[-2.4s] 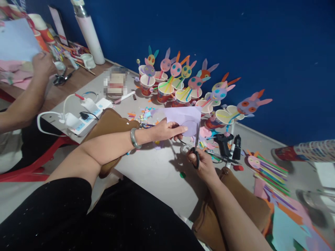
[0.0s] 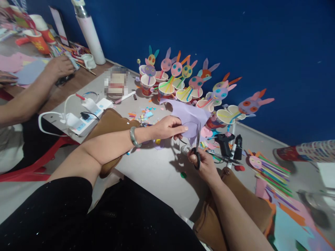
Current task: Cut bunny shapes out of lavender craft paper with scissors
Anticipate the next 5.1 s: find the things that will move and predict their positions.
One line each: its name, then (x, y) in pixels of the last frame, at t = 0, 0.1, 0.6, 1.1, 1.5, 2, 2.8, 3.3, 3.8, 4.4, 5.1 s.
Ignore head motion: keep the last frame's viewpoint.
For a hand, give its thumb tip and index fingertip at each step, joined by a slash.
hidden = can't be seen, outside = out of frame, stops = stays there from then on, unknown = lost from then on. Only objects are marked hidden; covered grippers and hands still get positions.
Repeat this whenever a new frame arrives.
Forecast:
large lavender paper sheet: (188, 116) (188, 116) (189, 116) (191, 115) (192, 116) (194, 115) (196, 116) (196, 118) (198, 120) (202, 121) (206, 121)
left hand: (192, 130)/(180, 135) (192, 131)/(180, 136) (192, 130)/(180, 134) (194, 128)/(176, 129) (192, 129)/(177, 130) (192, 127)/(175, 128) (194, 133)/(179, 133) (191, 137)/(179, 138) (189, 136)/(177, 136) stops

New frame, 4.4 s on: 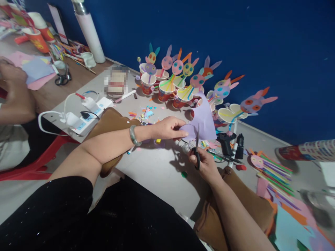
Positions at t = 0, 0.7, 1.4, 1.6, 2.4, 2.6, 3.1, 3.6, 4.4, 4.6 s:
large lavender paper sheet: (203, 120) (208, 120) (209, 122) (211, 123) (214, 127) (215, 127) (214, 129) (215, 134) (214, 139) (212, 137)

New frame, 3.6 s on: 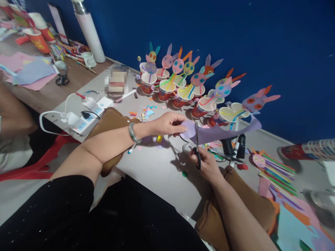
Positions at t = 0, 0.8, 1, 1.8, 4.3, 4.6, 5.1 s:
black-handled scissors: (197, 146) (197, 146) (196, 147) (194, 147) (194, 146) (197, 145) (209, 141)
large lavender paper sheet: (216, 133) (215, 138) (213, 136) (186, 130) (186, 130) (186, 130) (188, 135)
round lavender paper cutout: (188, 129) (188, 130) (187, 129) hidden (147, 139) stops
right hand: (187, 154)/(194, 160) (187, 154)/(193, 160) (187, 154)/(193, 160) (184, 153)/(195, 159) (184, 151)/(194, 158) (186, 150)/(196, 157) (196, 143)/(201, 153)

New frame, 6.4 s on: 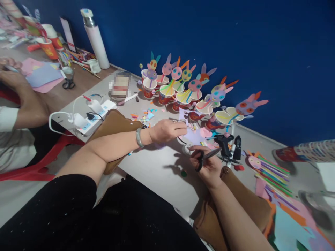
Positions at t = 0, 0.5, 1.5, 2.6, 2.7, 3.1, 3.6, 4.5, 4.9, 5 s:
black-handled scissors: (204, 157) (198, 155) (196, 162) (209, 165) (212, 173) (202, 171) (213, 143) (188, 150) stops
large lavender paper sheet: (193, 135) (195, 137) (195, 145) (200, 146) (200, 146) (194, 148) hidden hidden hidden hidden
jagged lavender paper scrap: (183, 117) (187, 122) (174, 121) hidden hidden (182, 125) (178, 117) (179, 113) (182, 117) (184, 117)
left hand: (181, 131)/(183, 133) (182, 133)/(187, 135) (179, 117)/(185, 119) (182, 148)/(175, 151) (181, 154)/(174, 156) (186, 134)/(182, 129) (183, 123)/(180, 123) (185, 121)/(179, 121) (187, 125)/(181, 125) (187, 124)/(180, 124)
right hand: (191, 157)/(194, 160) (185, 157)/(188, 159) (187, 159)/(192, 161) (194, 158)/(198, 161) (193, 162)/(198, 163) (189, 162)/(192, 164) (201, 145)/(199, 142) (188, 154)/(185, 164) stops

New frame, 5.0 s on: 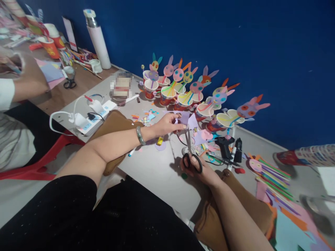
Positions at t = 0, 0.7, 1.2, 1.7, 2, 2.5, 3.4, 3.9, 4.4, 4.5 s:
left hand: (188, 126)/(182, 126) (188, 130)/(182, 129) (187, 130)/(179, 127) (188, 130)/(181, 128) (186, 129)/(183, 127) (185, 126)/(183, 124) (183, 131)/(182, 128) (186, 134)/(183, 129) stops
right hand: (190, 156)/(187, 167) (193, 155)/(189, 165) (193, 156)/(190, 166) (190, 157)/(190, 168) (190, 156)/(191, 165) (193, 155)/(194, 164) (187, 158)/(189, 167) (188, 157)/(192, 167) stops

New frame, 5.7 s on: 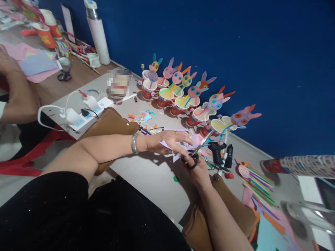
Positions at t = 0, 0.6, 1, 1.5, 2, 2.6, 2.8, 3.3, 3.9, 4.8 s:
black-handled scissors: (196, 151) (211, 150) (214, 152) (202, 152) (189, 153) (186, 154) stops
jagged lavender paper scrap: (177, 147) (187, 142) (192, 143) (186, 147) (183, 134) (181, 139) stops
left hand: (181, 162)/(185, 160) (178, 145)/(186, 140) (184, 161)/(189, 149) (185, 152)/(182, 149) (187, 134)/(181, 132) (187, 139)/(180, 140) (188, 141)/(180, 142) (188, 142)/(181, 142) (188, 142)/(180, 141) (185, 141)/(179, 140)
right hand: (184, 155)/(184, 160) (193, 150)/(196, 155) (195, 151)/(198, 155) (185, 154)/(187, 158) (177, 161)/(180, 160) (175, 162)/(180, 165) (176, 162)/(181, 165) (179, 163)/(180, 165) stops

